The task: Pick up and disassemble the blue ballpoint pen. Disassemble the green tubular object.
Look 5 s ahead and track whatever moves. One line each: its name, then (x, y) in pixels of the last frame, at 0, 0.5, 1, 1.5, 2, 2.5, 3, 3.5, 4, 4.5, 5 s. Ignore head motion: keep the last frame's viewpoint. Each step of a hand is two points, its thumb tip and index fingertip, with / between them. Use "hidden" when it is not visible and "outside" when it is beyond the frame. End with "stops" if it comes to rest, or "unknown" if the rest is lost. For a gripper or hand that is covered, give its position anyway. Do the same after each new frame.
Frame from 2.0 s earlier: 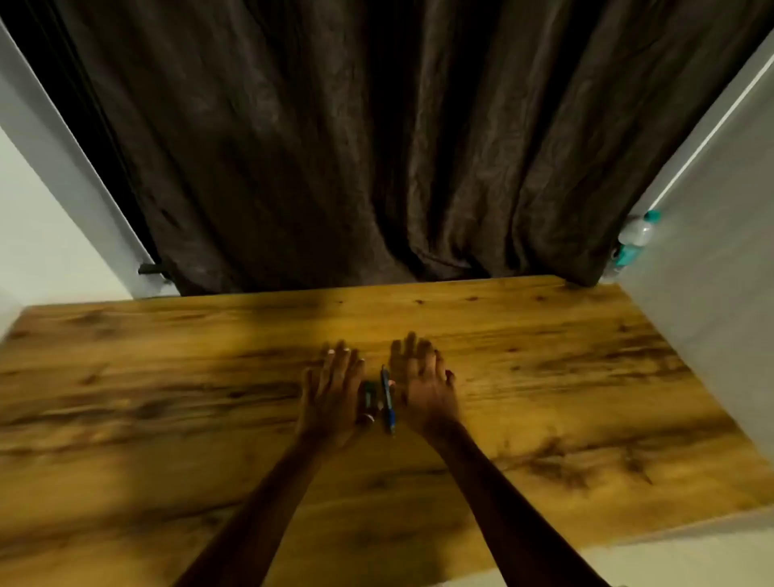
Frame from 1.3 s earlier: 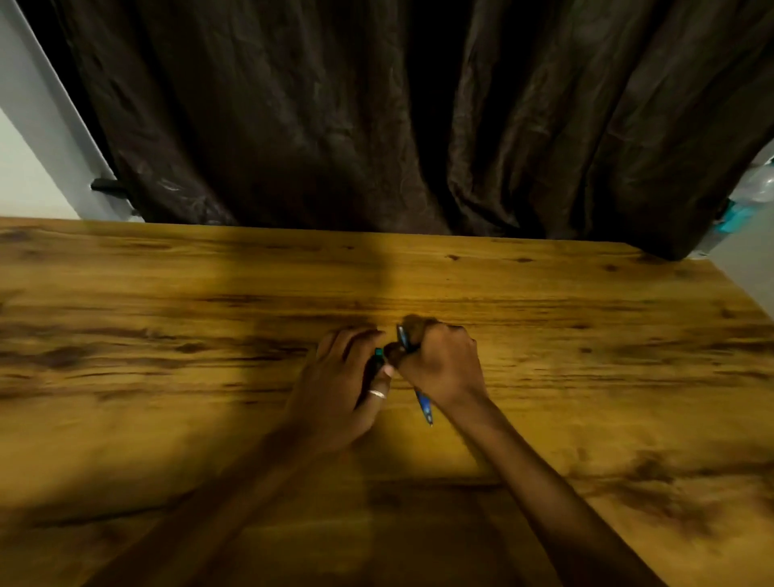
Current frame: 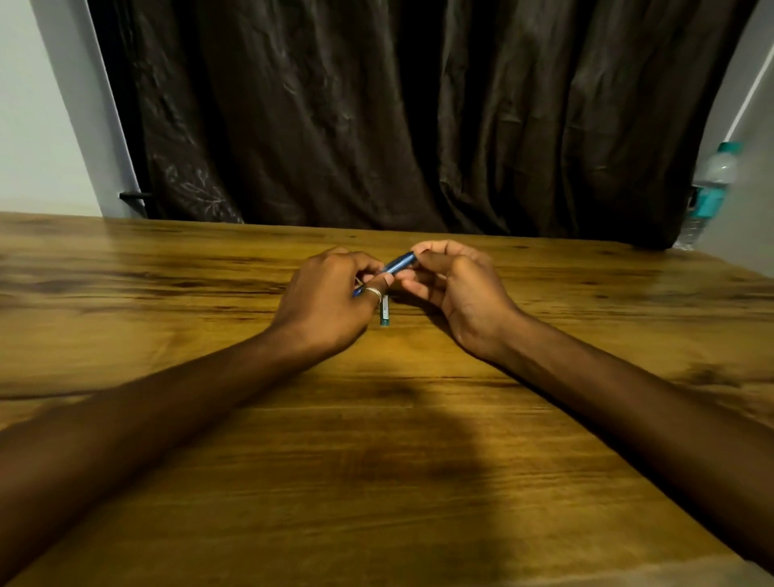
blue pen (mechanical pencil): (380, 276) (372, 274) (375, 276) (363, 271) (368, 274) (374, 276) (363, 276) (364, 278) (363, 274) (358, 286) (345, 287)
green tube with white label: (385, 310) (385, 310) (385, 310) (385, 310) (385, 310) (385, 310) (385, 310) (385, 310) (385, 310) (369, 294) (373, 302)
small translucent pen cap: (421, 248) (418, 254) (415, 261) (406, 294) stops
tiny white eraser plug: hidden hidden (409, 262) (395, 258) (402, 261) (409, 265) (405, 302) (417, 311) stops
left hand: (389, 274)/(389, 263) (380, 274)/(386, 264) (379, 272)/(382, 270) (368, 267)/(369, 261) (375, 272)/(377, 266) (380, 273)/(384, 271) (368, 274)/(371, 269) (370, 273)/(373, 268) (407, 285)/(372, 291) (375, 297)/(368, 294) (367, 294)/(364, 295)
right hand: (421, 254)/(412, 248) (412, 261)/(403, 258) (424, 258)/(411, 257) (410, 289)/(404, 294) (424, 266)/(417, 255) (414, 269)/(407, 269) (408, 298)/(405, 300) (425, 303)/(418, 308) (421, 264)/(426, 286) stops

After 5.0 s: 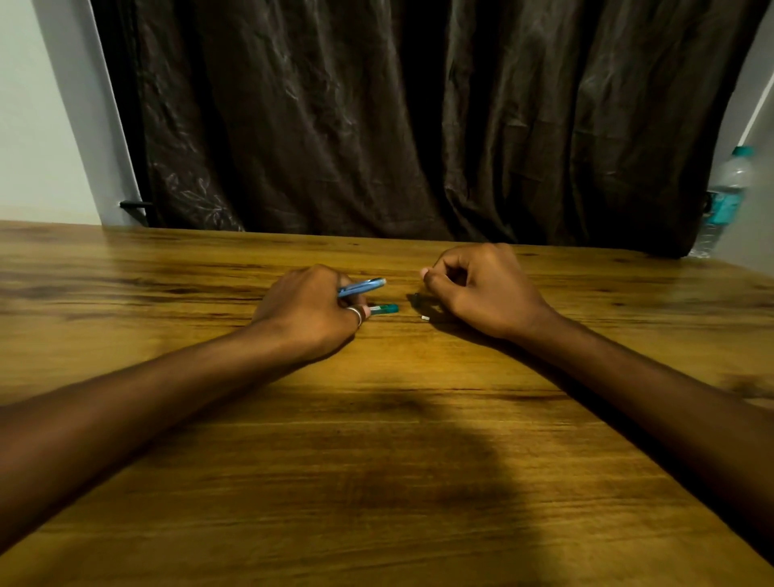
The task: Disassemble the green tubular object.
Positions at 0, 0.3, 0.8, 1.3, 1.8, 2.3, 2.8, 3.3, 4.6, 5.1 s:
blue pen (mechanical pencil): (346, 292) (347, 289) (344, 273) (347, 276) (341, 273) (328, 259) (330, 262) (338, 268) (319, 249) (317, 248)
green tube with white label: (376, 310) (376, 310) (384, 280) (387, 280) (373, 278) (353, 258) (357, 263) (367, 269) (359, 254) (361, 255)
small green tube cap: (394, 307) (395, 307) (404, 274) (405, 273) (427, 260) (383, 291) (381, 306) stops
left hand: (370, 300)/(366, 301) (371, 295)/(372, 293) (375, 277)/(386, 263) (383, 280)/(386, 273) (371, 272)/(371, 264) (350, 254)/(347, 246) (352, 255)/(351, 251) (367, 262)/(368, 263) (359, 243)/(343, 220) (357, 241)/(342, 223)
right hand: (421, 270)/(433, 296) (421, 268)/(424, 286) (416, 272)/(406, 261) (409, 277)/(404, 262) (436, 258)/(432, 243) (386, 291)/(371, 273) (384, 308)/(374, 275) (397, 251)/(386, 233) (395, 280)/(387, 265) (407, 270)/(401, 255)

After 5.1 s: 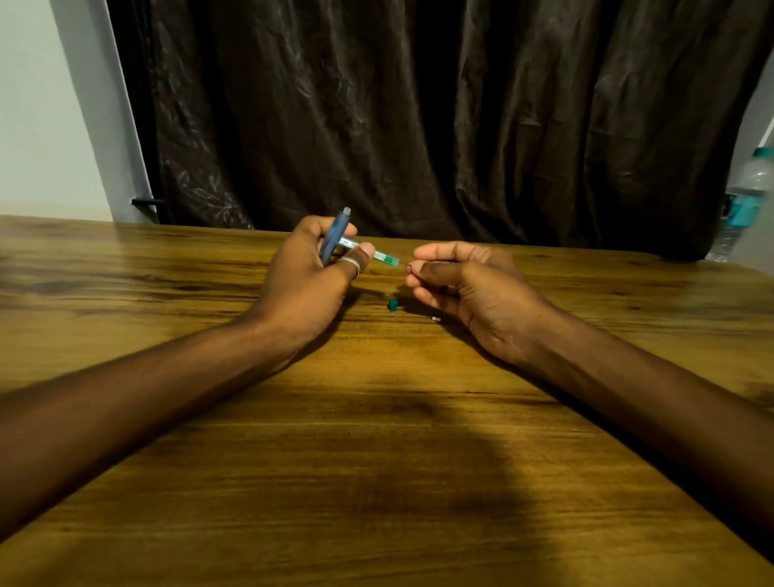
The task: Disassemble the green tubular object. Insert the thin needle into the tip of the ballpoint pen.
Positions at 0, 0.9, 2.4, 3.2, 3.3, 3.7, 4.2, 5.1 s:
blue pen (mechanical pencil): (328, 246) (343, 275) (381, 256) (344, 316) stops
green tube with white label: (373, 253) (372, 291) (360, 303) stops
thin needle-like lead: (404, 265) (432, 259) (433, 248) (422, 256) (419, 260) (415, 266) (410, 275) hidden
left hand: (368, 240)/(353, 221) (368, 278)/(359, 282) (378, 254)/(401, 237) (382, 280)/(400, 276) (383, 281)/(401, 276) (387, 283)/(405, 279) (390, 284)/(403, 276) (387, 280)/(393, 271)
right hand: (418, 270)/(412, 254) (466, 252)/(458, 238) (463, 239)/(461, 223) (447, 243)/(447, 224) (444, 247)/(444, 228) (433, 256)/(432, 237) (423, 270)/(421, 252) (437, 265)/(431, 262)

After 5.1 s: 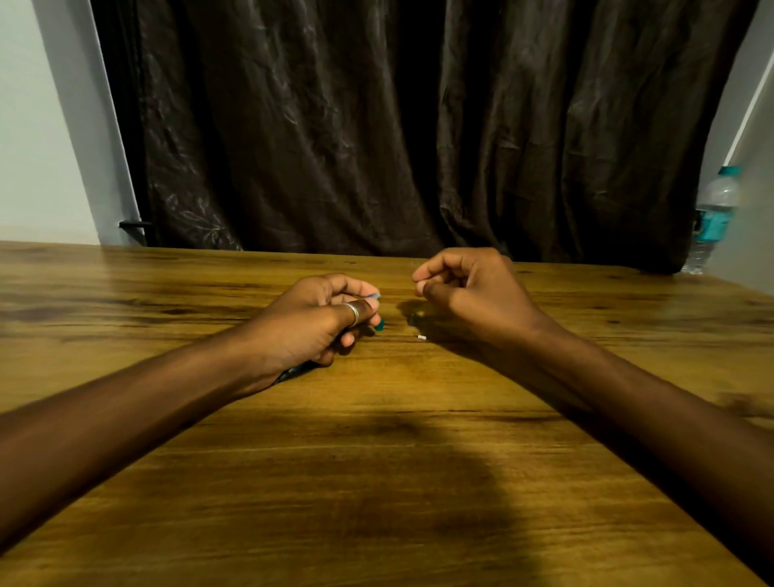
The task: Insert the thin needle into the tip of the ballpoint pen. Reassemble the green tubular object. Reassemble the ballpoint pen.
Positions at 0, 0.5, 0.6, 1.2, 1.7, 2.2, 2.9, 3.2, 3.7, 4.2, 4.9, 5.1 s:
blue pen (mechanical pencil): (331, 343) (316, 290) (318, 309) (320, 305) (323, 287) (323, 287) (325, 285) (335, 286) (327, 304) (326, 294) (361, 302) (371, 303)
green tube with white label: (347, 325) (347, 325) (353, 321) (350, 327) (371, 293) (373, 291) (374, 294) (376, 295) (356, 313) (361, 321) hidden hidden
tiny white eraser plug: (422, 338) (422, 338) (422, 338) (422, 338) (422, 338) (422, 338) (422, 338) (422, 338) (422, 338) (422, 338) (417, 299) (415, 280)
small green tube cap: (380, 326) (380, 326) (380, 326) (376, 324) (399, 284) (398, 281) (395, 288) (392, 285) (372, 302) (369, 317) hidden hidden
left hand: (373, 301)/(379, 292) (353, 301)/(344, 306) (356, 315)/(340, 321) (346, 320)/(346, 319) (364, 292)/(369, 294) (364, 294)/(370, 294) (365, 292)/(371, 293) (373, 297)/(371, 295) (357, 312)/(346, 313) (369, 296)/(337, 309) (375, 305)/(391, 293) (381, 311)/(392, 294)
right hand: (422, 285)/(416, 283) (414, 294)/(404, 288) (407, 297)/(396, 290) (381, 324)/(367, 322) (407, 284)/(401, 277) (405, 285)/(399, 275) (403, 293)/(397, 280) (402, 286)/(397, 274) (424, 278)/(417, 272) (434, 322)/(425, 330) (422, 299)/(418, 298) (420, 284)/(414, 276)

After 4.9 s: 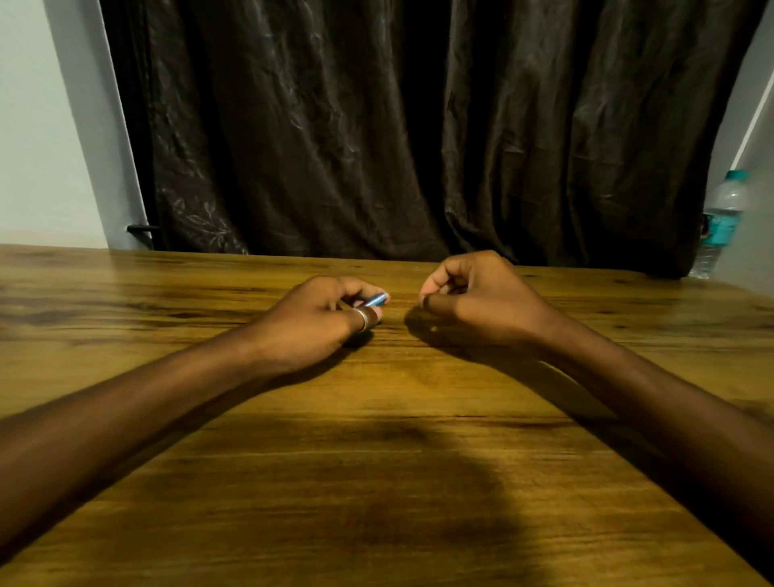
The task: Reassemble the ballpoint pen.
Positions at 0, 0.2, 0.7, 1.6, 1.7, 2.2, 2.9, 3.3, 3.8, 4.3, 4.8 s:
blue pen (mechanical pencil): (366, 306) (377, 307) (382, 306) (378, 327) (377, 328) (375, 326) (357, 320) (359, 321) (359, 319) (360, 318) (369, 312)
small translucent pen cap: (421, 324) (421, 324) (421, 324) (421, 324) (421, 324) (421, 324) (421, 324) (412, 322) (403, 304) (400, 306) (396, 304)
tiny white eraser plug: (422, 303) (420, 284) (410, 290) (413, 318) (412, 319) (409, 318) (396, 308) (397, 310) (401, 306) hidden hidden
left hand: (381, 309)/(396, 297) (386, 315)/(398, 298) (388, 322)/(393, 304) (394, 337)/(403, 314) (395, 336)/(403, 315) (394, 334)/(403, 314) (382, 319)/(385, 299) (384, 321)/(385, 303) (384, 319)/(389, 305) (385, 319)/(392, 303) (388, 316)/(395, 301)
right hand: (428, 303)/(423, 302) (426, 288)/(419, 280) (416, 291)/(415, 269) (421, 318)/(417, 290) (418, 320)/(416, 293) (415, 318)/(414, 294) (434, 296)/(427, 299) (417, 325)/(408, 321) (412, 308)/(409, 295) (407, 311)/(404, 299) (401, 304)/(397, 293)

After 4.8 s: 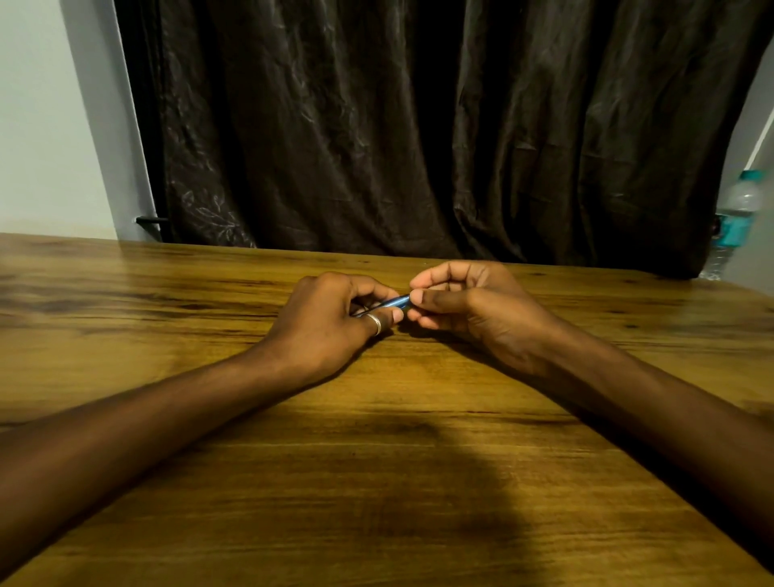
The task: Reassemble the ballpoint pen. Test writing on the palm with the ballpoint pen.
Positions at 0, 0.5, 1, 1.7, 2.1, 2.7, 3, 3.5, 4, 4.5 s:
blue pen (mechanical pencil): (380, 306) (418, 287) (460, 291) (478, 291) (482, 290) stops
small translucent pen cap: (410, 298) hidden hidden (495, 222) (502, 220) stops
left hand: (399, 311)/(406, 296) (398, 302)/(412, 304) (444, 310)/(462, 325) (427, 257)/(473, 346) (425, 252)/(477, 345) (431, 256)/(476, 345) (431, 258)/(477, 346) (436, 259)/(479, 345) (439, 263)/(481, 347) (444, 266)/(484, 347)
right hand: (412, 299)/(408, 288) (451, 234)/(441, 252) (480, 209)/(450, 238) (492, 210)/(474, 235) (498, 211)/(469, 230) (501, 211)/(473, 229) (500, 213)/(473, 231) stops

